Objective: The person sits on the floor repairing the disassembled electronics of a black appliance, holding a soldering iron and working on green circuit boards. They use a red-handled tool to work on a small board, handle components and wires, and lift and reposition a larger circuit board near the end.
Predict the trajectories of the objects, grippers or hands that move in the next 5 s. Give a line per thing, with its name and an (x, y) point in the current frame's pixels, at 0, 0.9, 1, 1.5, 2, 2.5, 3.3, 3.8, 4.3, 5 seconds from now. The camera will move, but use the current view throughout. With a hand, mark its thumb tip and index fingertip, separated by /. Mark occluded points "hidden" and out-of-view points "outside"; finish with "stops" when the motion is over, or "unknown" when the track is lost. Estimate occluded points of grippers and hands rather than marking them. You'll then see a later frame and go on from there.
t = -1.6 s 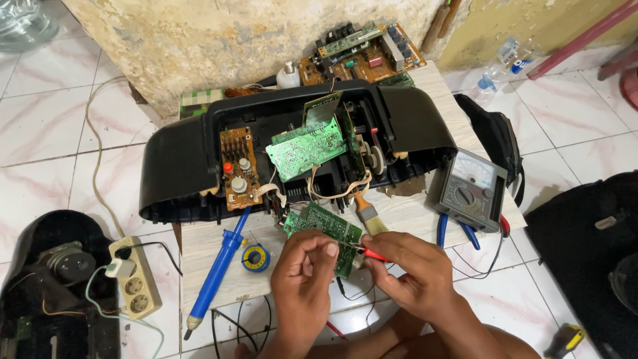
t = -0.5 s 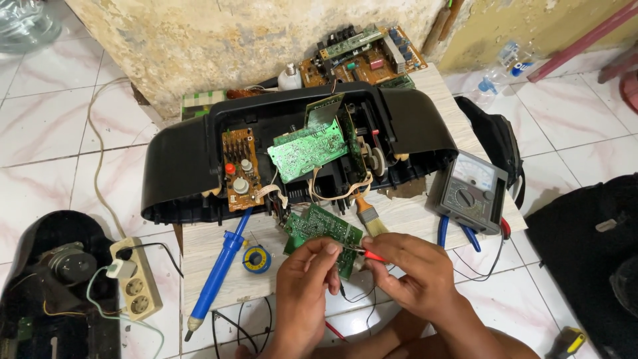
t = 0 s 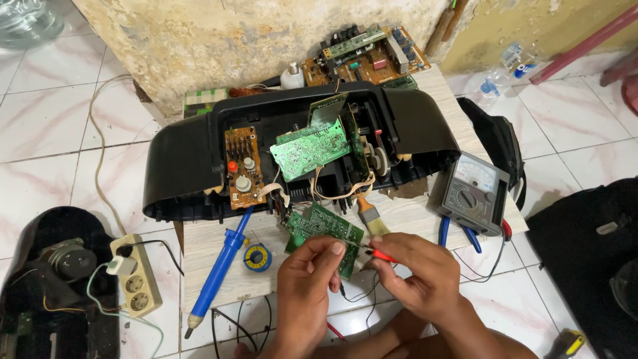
red utility knife: (384, 256) (390, 252) (382, 259) (384, 258) (406, 248) (403, 250) (397, 246) (392, 258) (383, 262) (378, 264)
tiny electronic component: (346, 242) (349, 243) (350, 247) (350, 246) (366, 261) (368, 262) (357, 255) (354, 245) (351, 250) (353, 254)
left hand: (341, 252)/(344, 249) (346, 254)/(346, 250) (346, 254)/(346, 250) (344, 254)/(349, 251) (362, 266)/(358, 255) (362, 263)/(359, 253) (353, 262)/(351, 249) (346, 257)/(346, 244) (345, 260)/(331, 238) (346, 260)/(332, 243)
right hand: (373, 263)/(375, 244) (378, 259)/(380, 235) (372, 267)/(375, 248) (373, 266)/(376, 246) (385, 260)/(391, 225) (379, 263)/(384, 228) (397, 252)/(397, 223) (374, 266)/(379, 242) (369, 272)/(372, 254) (368, 269)/(371, 255)

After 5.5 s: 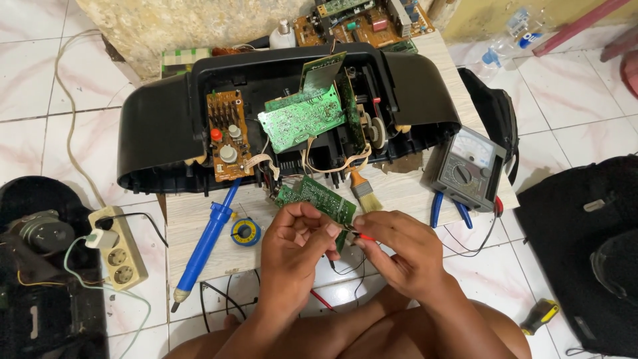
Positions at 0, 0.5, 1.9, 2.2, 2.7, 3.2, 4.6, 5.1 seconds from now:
left hand: (333, 232)/(321, 216) (331, 232)/(320, 216) (338, 239)/(311, 216) (339, 238)/(313, 217) (337, 238)/(314, 213) (336, 238)/(314, 214) (335, 235)/(307, 215) (335, 235)/(307, 218)

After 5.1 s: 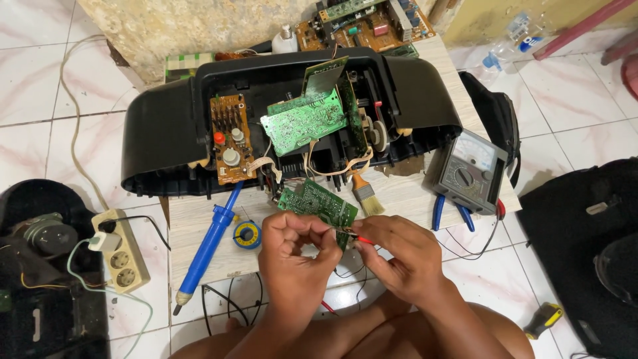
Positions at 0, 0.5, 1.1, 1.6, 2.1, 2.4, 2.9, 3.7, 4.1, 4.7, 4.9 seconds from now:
red utility knife: (365, 240) (364, 241) (365, 239) (368, 239) (370, 239) (367, 241) (365, 238) (368, 239) (367, 234) (385, 219) (415, 204)
tiny electronic component: (338, 231) (336, 230) (335, 229) (336, 229) (337, 229) (337, 230) (335, 227) (337, 227) (337, 225) (326, 221) (299, 212)
left hand: (334, 239)/(306, 222) (334, 239)/(304, 223) (331, 239)/(303, 220) (333, 238)/(307, 222) (332, 238)/(309, 223) (332, 238)/(309, 223) (328, 235)/(308, 221) (327, 233)/(310, 217) (326, 233)/(312, 215) (315, 227)/(302, 214) (291, 220)/(277, 206)
right hand: (358, 246)/(360, 232) (358, 247)/(358, 233) (357, 246)/(358, 231) (357, 245)/(359, 231) (358, 247)/(361, 233) (355, 251)/(359, 234) (355, 246)/(356, 231) (356, 245)/(359, 230) (355, 242)/(359, 229) (372, 229)/(371, 210) (410, 216)/(403, 191)

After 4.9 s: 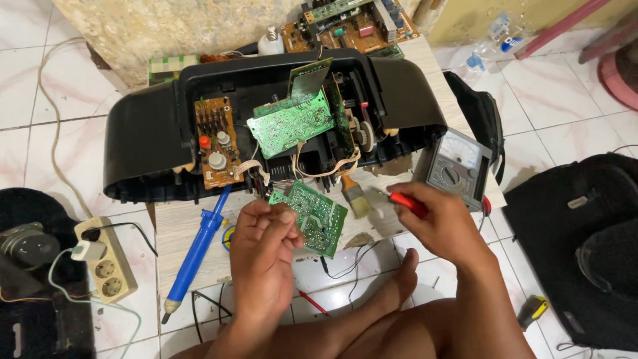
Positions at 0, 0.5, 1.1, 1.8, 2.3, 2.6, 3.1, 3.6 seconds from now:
red utility knife: (408, 203) (368, 178) (375, 191) stops
gray analog multimeter: (457, 170) (457, 170) (460, 169) (447, 178) (442, 214) (437, 203) (448, 196) (444, 203)
left hand: (286, 223)/(271, 209) (280, 229)/(266, 209) (274, 247)/(258, 232) (267, 315)/(250, 318) (280, 296)/(264, 287) (284, 293)/(275, 284) (285, 296)/(277, 286) (285, 293)/(277, 280)
right hand: (403, 215)/(396, 191) (368, 188)/(374, 165) (464, 210)/(485, 186) (465, 218)/(473, 209) (450, 256)/(468, 237) (442, 244)/(458, 227) (447, 239)/(461, 228) (450, 235)/(485, 213)

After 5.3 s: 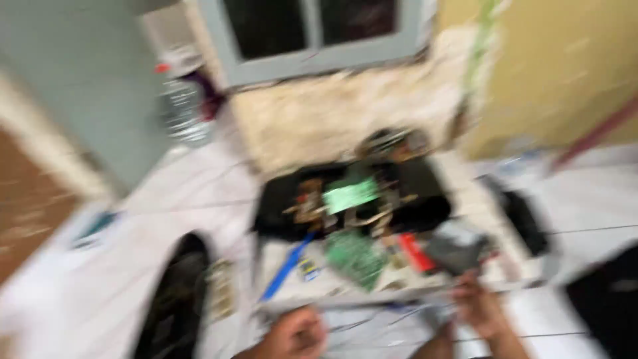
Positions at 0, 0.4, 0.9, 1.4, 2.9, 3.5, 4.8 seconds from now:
red test probe: hidden hidden (471, 353) outside hidden (379, 293) (372, 289)
left hand: (305, 321)/(306, 326) (351, 340)/(335, 327) (340, 357)/(344, 356) outside/(335, 354) (328, 273)/(326, 267) (322, 254)/(318, 256) (326, 267)/(320, 258)
right hand: (479, 263)/(470, 252) (439, 332)/(444, 311) outside outside unknown

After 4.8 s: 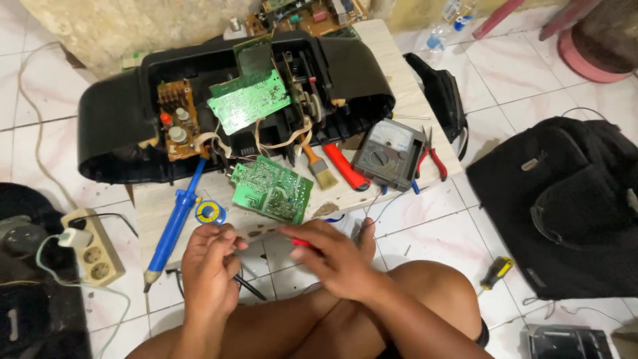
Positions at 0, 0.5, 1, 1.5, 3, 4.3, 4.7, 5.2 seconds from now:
red test probe: (302, 243) (290, 260) (284, 262) (308, 224) (304, 229) (298, 236) (298, 238) (317, 236)
black test probe: hidden hidden (287, 279) (321, 239) (314, 241) (314, 244) (308, 249) (303, 250)
tiny electronic component: (242, 235) (264, 246) (257, 243) (286, 250) (294, 254) (284, 247) stops
left hand: (232, 239)/(220, 228) (258, 251)/(245, 241) (252, 248)/(238, 242) (285, 251)/(269, 249) (291, 264)/(289, 250) (277, 248)/(275, 230) stops
right hand: (293, 255)/(282, 231) (289, 272)/(280, 257) (288, 289)/(280, 257) (294, 255)/(298, 215) (306, 259)/(299, 222) (305, 253)/(296, 231) (301, 253)/(295, 232) (300, 263)/(293, 241)

